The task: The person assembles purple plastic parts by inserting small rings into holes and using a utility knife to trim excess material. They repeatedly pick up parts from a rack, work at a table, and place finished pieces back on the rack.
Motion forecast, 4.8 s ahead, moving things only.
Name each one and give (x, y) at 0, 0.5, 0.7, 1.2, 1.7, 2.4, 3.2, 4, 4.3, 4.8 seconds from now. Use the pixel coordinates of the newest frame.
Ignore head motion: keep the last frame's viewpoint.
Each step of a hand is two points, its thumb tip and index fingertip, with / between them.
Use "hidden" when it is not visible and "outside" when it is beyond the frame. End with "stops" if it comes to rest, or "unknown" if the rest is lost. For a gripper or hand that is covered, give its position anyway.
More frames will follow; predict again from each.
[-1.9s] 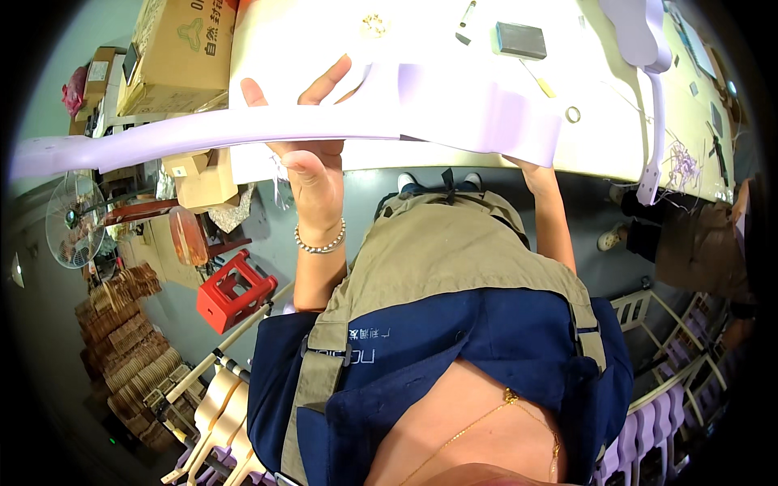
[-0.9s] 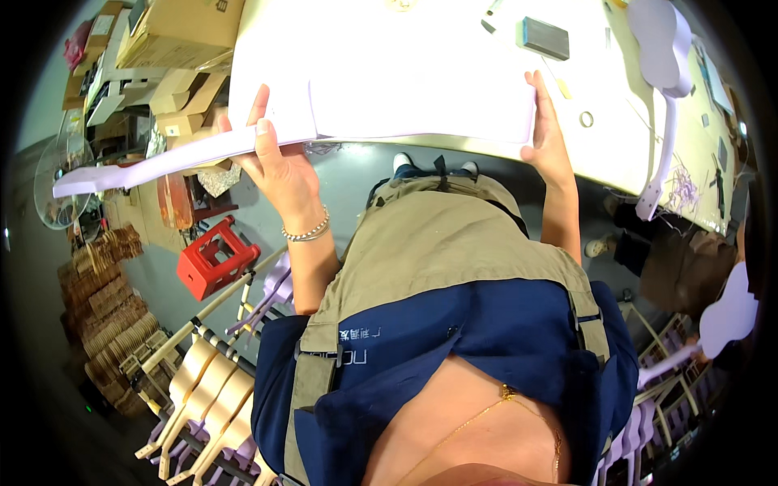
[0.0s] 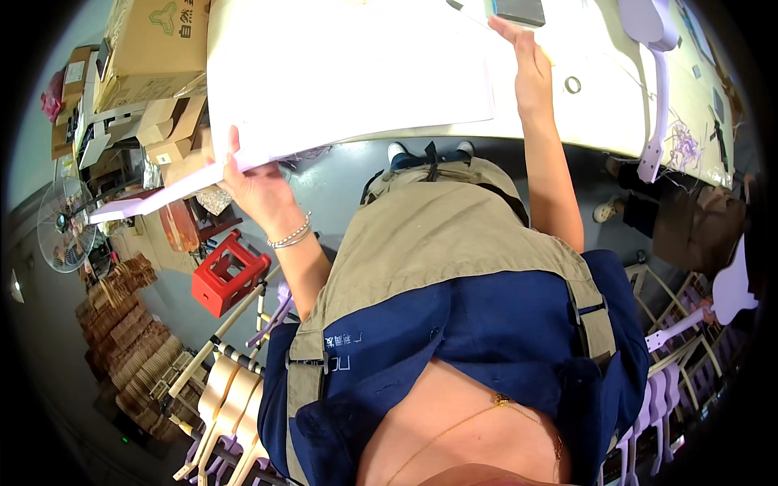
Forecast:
purple ukulele: (316, 103) (307, 128) (321, 138) (322, 121) (391, 74) (339, 85) (357, 111) (374, 110) (376, 97) (361, 66)
left hand: (224, 157)/(217, 146) (264, 191)/(274, 179) (259, 193)/(267, 173) (236, 131)/(211, 129) (303, 55)/(269, 11) (228, 104)/(248, 89) (237, 106)/(261, 80) (267, 96)/(257, 88) (263, 82)/(237, 65) outside
right hand: (530, 34)/(493, 21) (439, 148)/(388, 55) (462, 137)/(413, 49) (457, 117)/(475, 54) (461, 113)/(486, 38) (537, 91)/(487, 65) (559, 107)/(509, 83) (501, 105)/(476, 110) (499, 107)/(472, 111) (558, 85)/(573, 87)

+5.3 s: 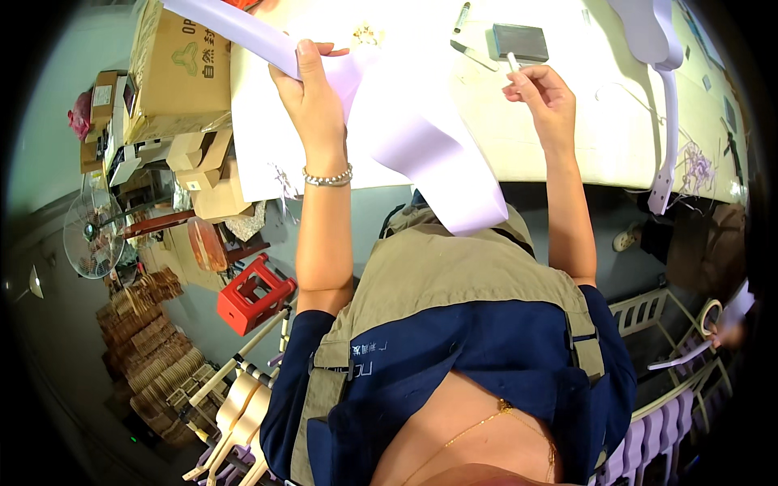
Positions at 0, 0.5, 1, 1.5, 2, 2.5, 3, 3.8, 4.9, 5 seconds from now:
purple ukulele: (383, 115) (408, 121) (436, 143) (449, 154) (436, 159) (437, 161) (441, 158) (424, 148) (389, 130) (395, 130)
small tape roll: (514, 66) (486, 72) (467, 95) (551, 99) (519, 84) (473, 68) hidden hidden hidden hidden
left hand: (309, 44)/(297, 36) (360, 66)/(334, 21) (455, 120)/(435, 86) (450, 121)/(436, 120) (431, 121)/(426, 102) (416, 124)/(407, 73) (409, 117)/(396, 65) (360, 95)/(258, 73) (266, 160)/(264, 111) (253, 154)/(254, 103)
right hand: (519, 77)/(518, 77) (494, 98)/(492, 88) (473, 120)/(475, 106) (497, 102)/(496, 99) (477, 108)/(494, 76) (463, 100)/(465, 82) (453, 83)/(450, 71) (563, 85)/(565, 66) (530, 180)/(539, 139) (544, 174)/(539, 133)

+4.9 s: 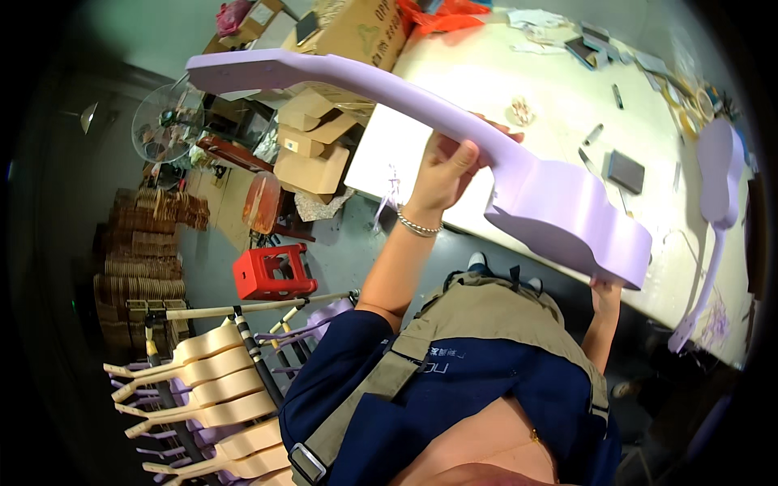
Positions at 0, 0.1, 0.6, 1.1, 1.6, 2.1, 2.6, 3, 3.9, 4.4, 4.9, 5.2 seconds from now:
purple ukulele: (523, 188) (529, 190) (547, 191) (558, 194) (477, 179) (371, 213) (333, 328) outside outside stops
left hand: (469, 146)/(482, 115) (461, 136)/(473, 105) (455, 136)/(473, 107) (471, 146)/(493, 118) (421, 143)/(405, 106) (315, 196)/(290, 179) (251, 369)/(231, 381) outside outside outside (278, 393)/(256, 390) (525, 257)/(521, 227)
right hand: (590, 283)/(608, 254) (603, 281)/(610, 248) (626, 251)/(609, 228) (628, 250)/(608, 228) (587, 222)/(548, 227) (558, 202)/(521, 217) (483, 198)/(468, 225) (414, 239)/(415, 265) (396, 336)/(404, 343) (413, 347)/(417, 353) (545, 299)/(536, 294) (647, 291)/(645, 285)

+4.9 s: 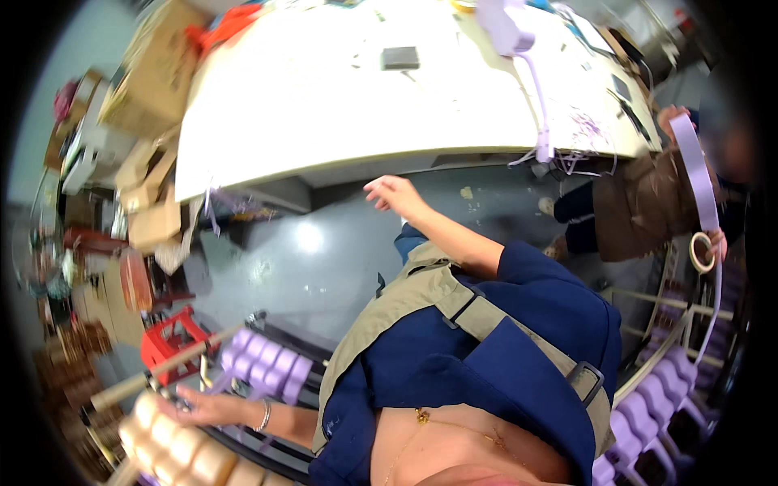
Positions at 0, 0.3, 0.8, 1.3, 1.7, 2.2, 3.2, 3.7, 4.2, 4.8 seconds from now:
purple ukulele: (294, 388) (294, 388) (294, 388) (294, 388) (294, 388) (304, 388) (358, 155) (327, 120) (310, 113) (297, 106)
left hand: (177, 395)/(160, 403) (301, 136)/(288, 119) (420, 208)/(436, 204) (403, 303)/(415, 307) (373, 356)/(383, 359) (362, 366)/(377, 363) (267, 83)/(280, 93) (248, 78)/(245, 70) (231, 92)/(235, 86) (218, 90)/(224, 87)
right hand: (374, 189)/(366, 192) (480, 136)/(475, 135) (475, 267)/(465, 261) (349, 366)/(348, 363) (285, 418)/(285, 413) (303, 411)/(299, 406) (463, 233)/(483, 232) (453, 133)/(418, 127) (451, 109)/(412, 106) (442, 97)/(404, 103)

